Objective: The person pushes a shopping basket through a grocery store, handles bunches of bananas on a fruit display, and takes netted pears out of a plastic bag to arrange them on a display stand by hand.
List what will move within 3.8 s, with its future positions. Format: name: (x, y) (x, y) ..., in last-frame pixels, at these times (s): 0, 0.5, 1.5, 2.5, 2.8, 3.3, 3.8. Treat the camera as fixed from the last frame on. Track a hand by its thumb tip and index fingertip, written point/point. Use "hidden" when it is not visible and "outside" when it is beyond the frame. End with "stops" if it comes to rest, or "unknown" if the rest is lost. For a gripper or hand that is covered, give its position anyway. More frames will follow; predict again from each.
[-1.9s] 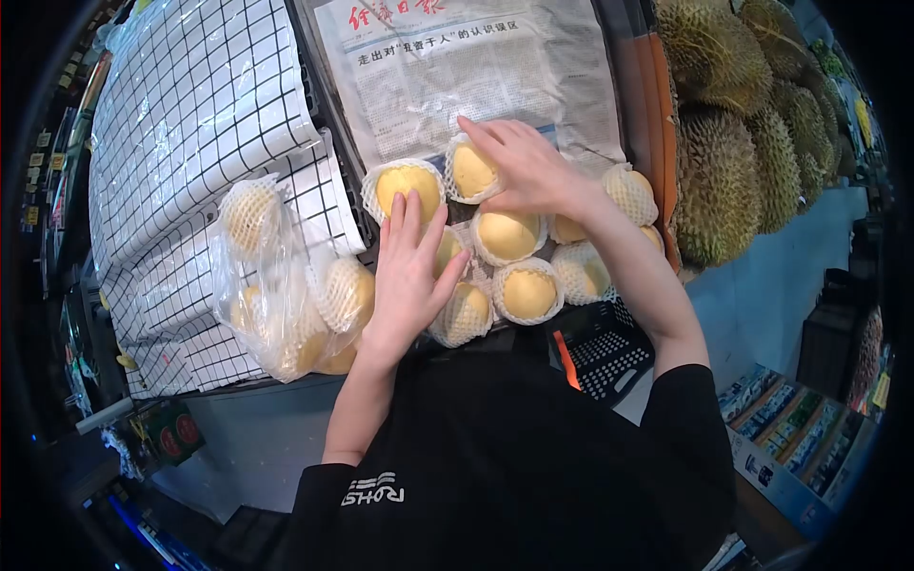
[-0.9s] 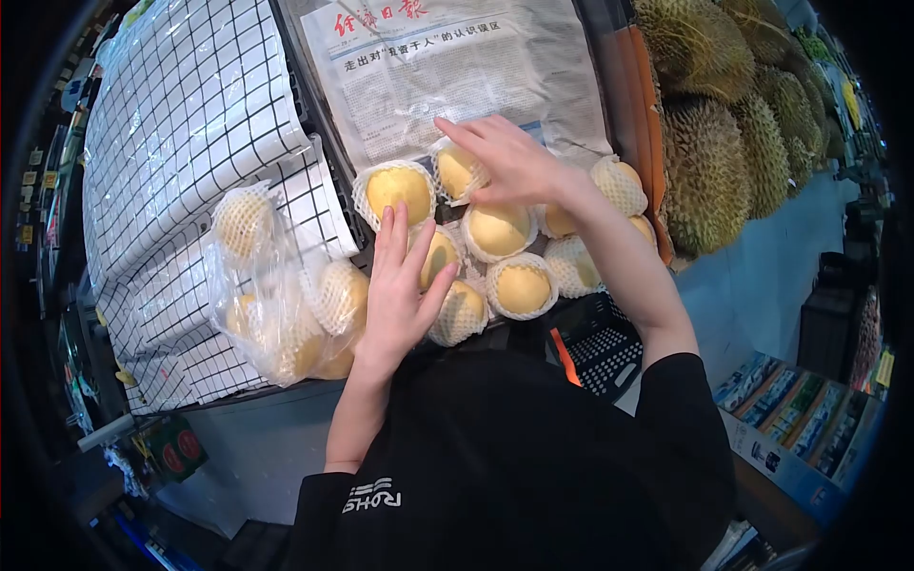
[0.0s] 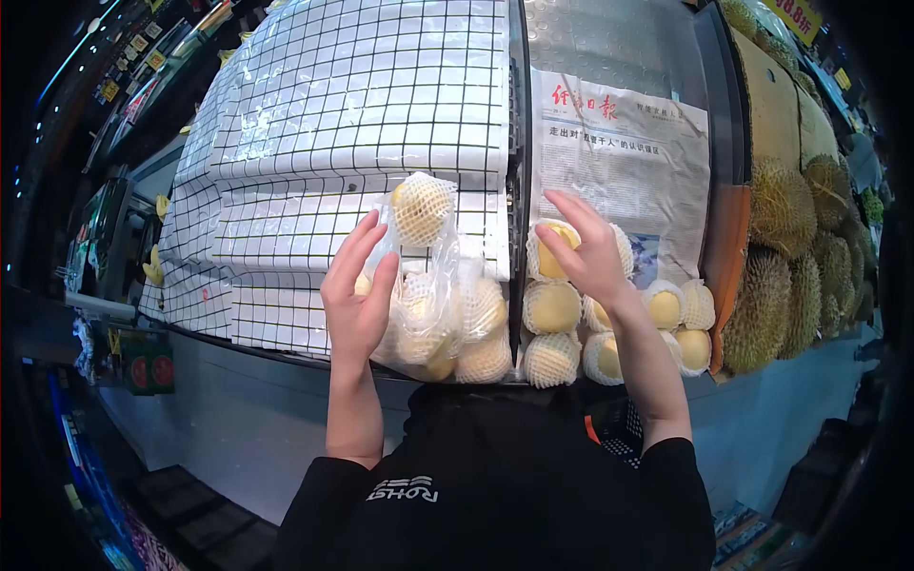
yellow pear in white foam net: (423, 208) (416, 209) (417, 226) (428, 223) (445, 239) (459, 339) (565, 367)
clear plastic bag of pears: (428, 307) (428, 307) (428, 307) (430, 311) (423, 287) stops
left hand: (396, 260)/(380, 224) (383, 259)/(371, 225) (412, 299)/(420, 262) (416, 347)/(423, 290) (419, 325)/(386, 230) (460, 396)/(409, 269) (571, 406)/(537, 298)
right hand: (542, 231)/(549, 193) (407, 230)/(416, 169) (421, 257)/(412, 187) (423, 253)/(435, 176) (434, 291)/(471, 171) (464, 389)/(486, 264) (578, 414)/(592, 301)

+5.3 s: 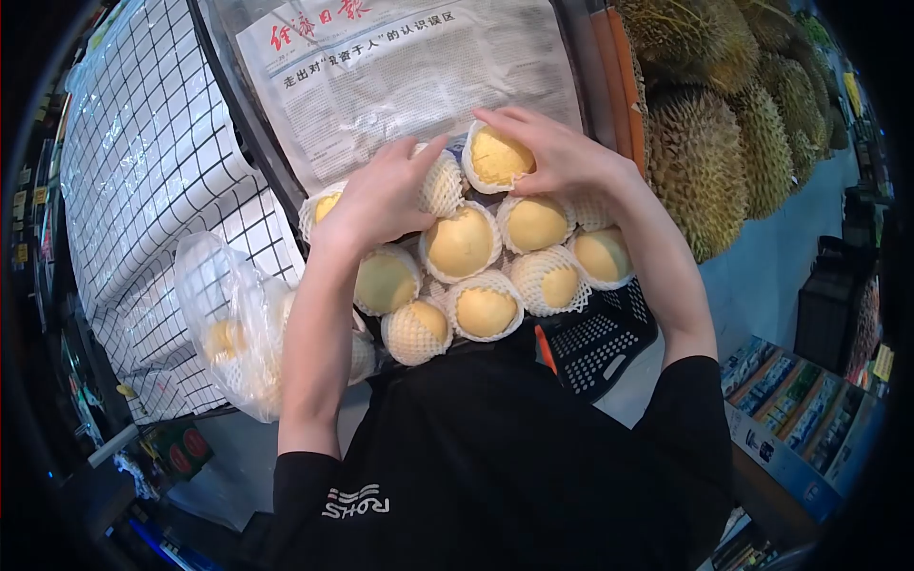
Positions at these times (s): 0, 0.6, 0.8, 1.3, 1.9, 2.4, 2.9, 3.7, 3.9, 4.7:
yellow pear in white foam net: hidden hidden hidden hidden (232, 404) (223, 401) (216, 391) (223, 390) (218, 384) (197, 307)
left hand: (427, 218)/(442, 138) (437, 208)/(444, 129) (441, 211)/(443, 129) (414, 334)/(403, 288) (225, 422)/(211, 410) (288, 413)/(235, 385) (248, 380)/(212, 343) (263, 397)/(231, 336) (261, 397)/(230, 335) (249, 376)/(235, 336)
right hand: (518, 185)/(473, 108) (523, 186)/(481, 107) (511, 198)/(473, 109) (447, 268)/(424, 218) (221, 354)/(203, 347) (257, 393)/(245, 353) (242, 392)/(238, 344) (260, 398)/(237, 349) (249, 389)/(231, 331) (207, 302)/(219, 241)

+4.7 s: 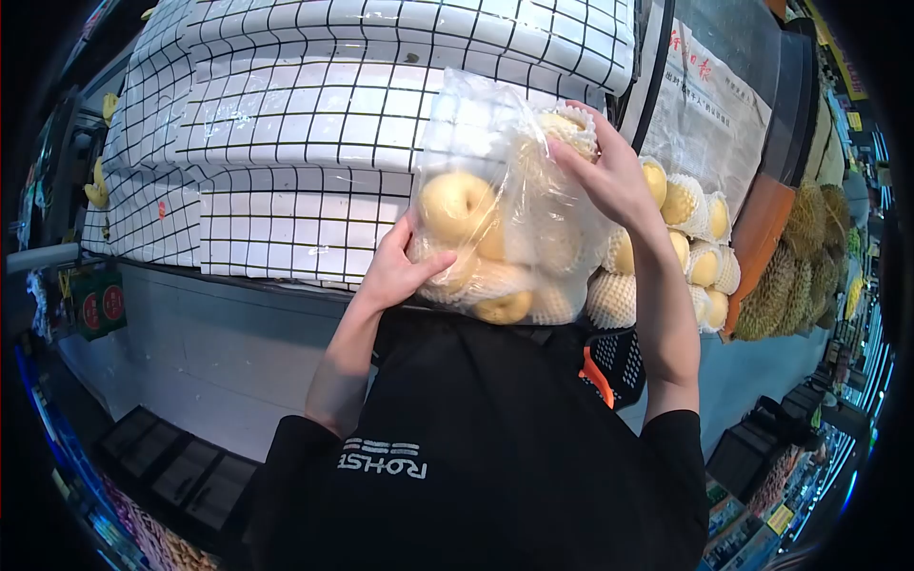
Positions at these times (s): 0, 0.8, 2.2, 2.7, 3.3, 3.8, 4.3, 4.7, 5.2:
yellow pear in white foam net: (560, 143) (533, 141) (612, 354) (727, 316) (738, 300) (756, 245) (741, 222) (756, 208) (732, 225)
clear plastic bag of pears: (500, 214) (507, 211) (567, 202) stops
left hand: (454, 260)/(437, 201) (465, 238)/(449, 192) (555, 365)/(528, 236) (712, 374)/(687, 241) (719, 330)/(719, 247) (741, 272)/(737, 222) (724, 262)/(739, 236) (720, 258)/(734, 236) (725, 247)/(740, 222)
right hand: (549, 147)/(570, 109) (527, 169)/(543, 90) (578, 384)/(711, 286) (689, 376)/(740, 276) (731, 336)/(774, 276) (757, 277)/(788, 233) (746, 245)/(758, 212) (759, 232)/(778, 207) (739, 248)/(747, 217)

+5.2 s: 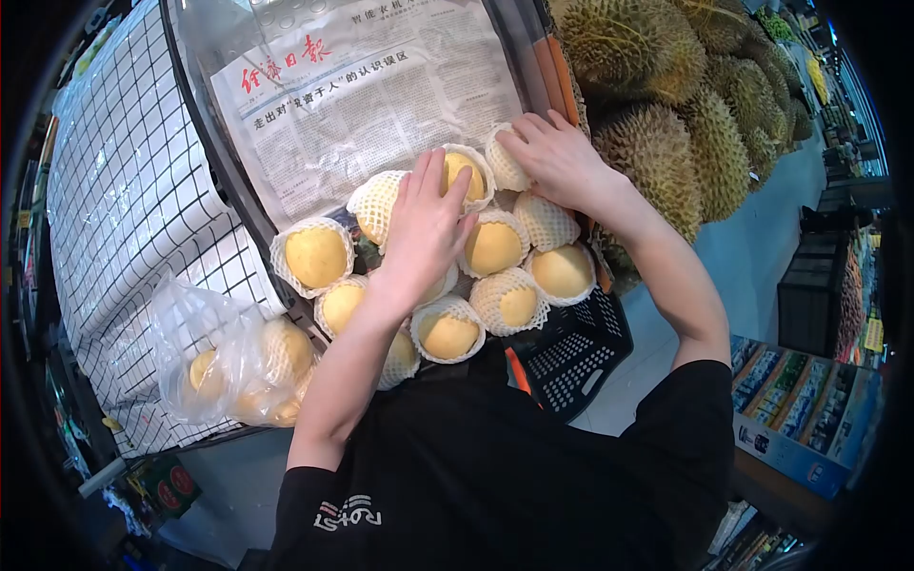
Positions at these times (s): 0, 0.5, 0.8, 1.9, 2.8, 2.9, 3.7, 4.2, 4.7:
yellow pear in white foam net: (511, 156) (511, 160) (511, 159) (535, 155) stops
yellow pear in white foam net: hidden hidden hidden (260, 373) hidden hidden (269, 348) (275, 350) (274, 356)
clear plastic bag of pears: (231, 360) (231, 360) (231, 360) (231, 360) (225, 372) (222, 374) (235, 371) (244, 364) (246, 374)
left hand: (473, 217)/(466, 169) (483, 207)/(470, 138) (484, 206)/(476, 140) (383, 414)/(370, 372) (214, 409)/(190, 395) (223, 396)/(183, 369) (237, 400)/(203, 365) (207, 364)/(221, 352) (221, 339)/(239, 333)
right hand: (537, 178)/(507, 136) (530, 186)/(508, 144) (529, 181)/(505, 142) (455, 221)/(430, 177) (236, 373)/(222, 363) (245, 377)/(217, 360) (262, 377)/(250, 338) (266, 377)/(248, 333) (272, 382)/(247, 329)

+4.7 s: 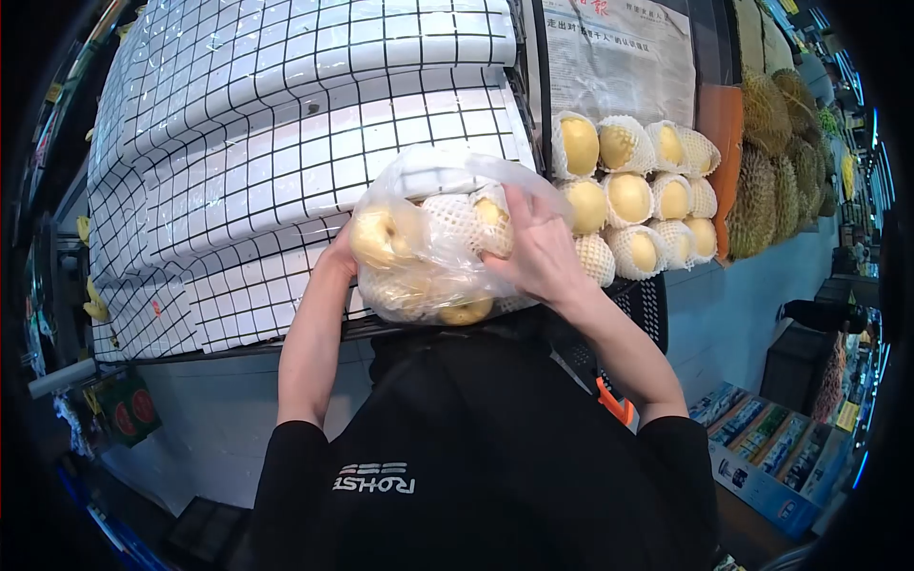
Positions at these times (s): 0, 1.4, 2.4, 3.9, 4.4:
yellow pear in white foam net: (497, 226) (495, 251) (499, 249) (539, 222) (489, 307)
left hand: (394, 197)/(420, 199) (415, 179)/(433, 180) (396, 192)/(413, 186) (277, 255)/(293, 229) (430, 277)/(470, 214)
right hand: (490, 253)/(510, 177) (513, 294)/(481, 221) (515, 287)/(486, 179) (521, 278)/(587, 159) (502, 365)/(561, 296)

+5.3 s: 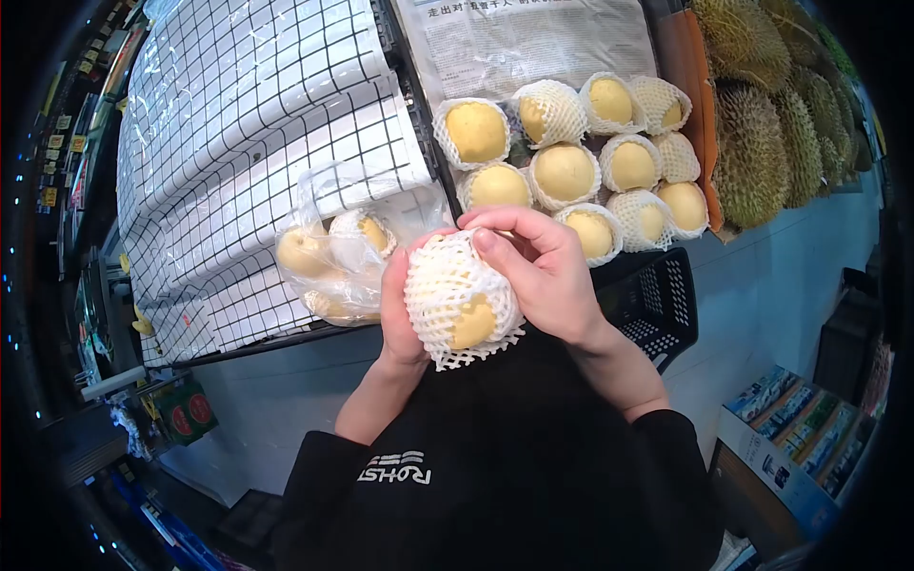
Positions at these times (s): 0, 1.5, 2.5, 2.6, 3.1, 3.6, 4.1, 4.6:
yellow pear in white foam net: (461, 298) (535, 250) (581, 176) (592, 160) (648, 39) (646, 50) stops
left hand: (385, 250)/(450, 227) (492, 190)/(548, 174) (566, 193)/(520, 136) (577, 177)/(532, 122) (630, 135)/(622, 83) (622, 127)/(612, 73) (616, 132)/(614, 77) (614, 129)/(607, 71)
right hand: (481, 239)/(467, 232) (545, 291)/(559, 173) (590, 229)/(584, 125) (608, 204)/(594, 106) (659, 62)/(643, 7) (662, 79)/(637, 27) (653, 73)/(639, 21) (644, 79)/(639, 31)

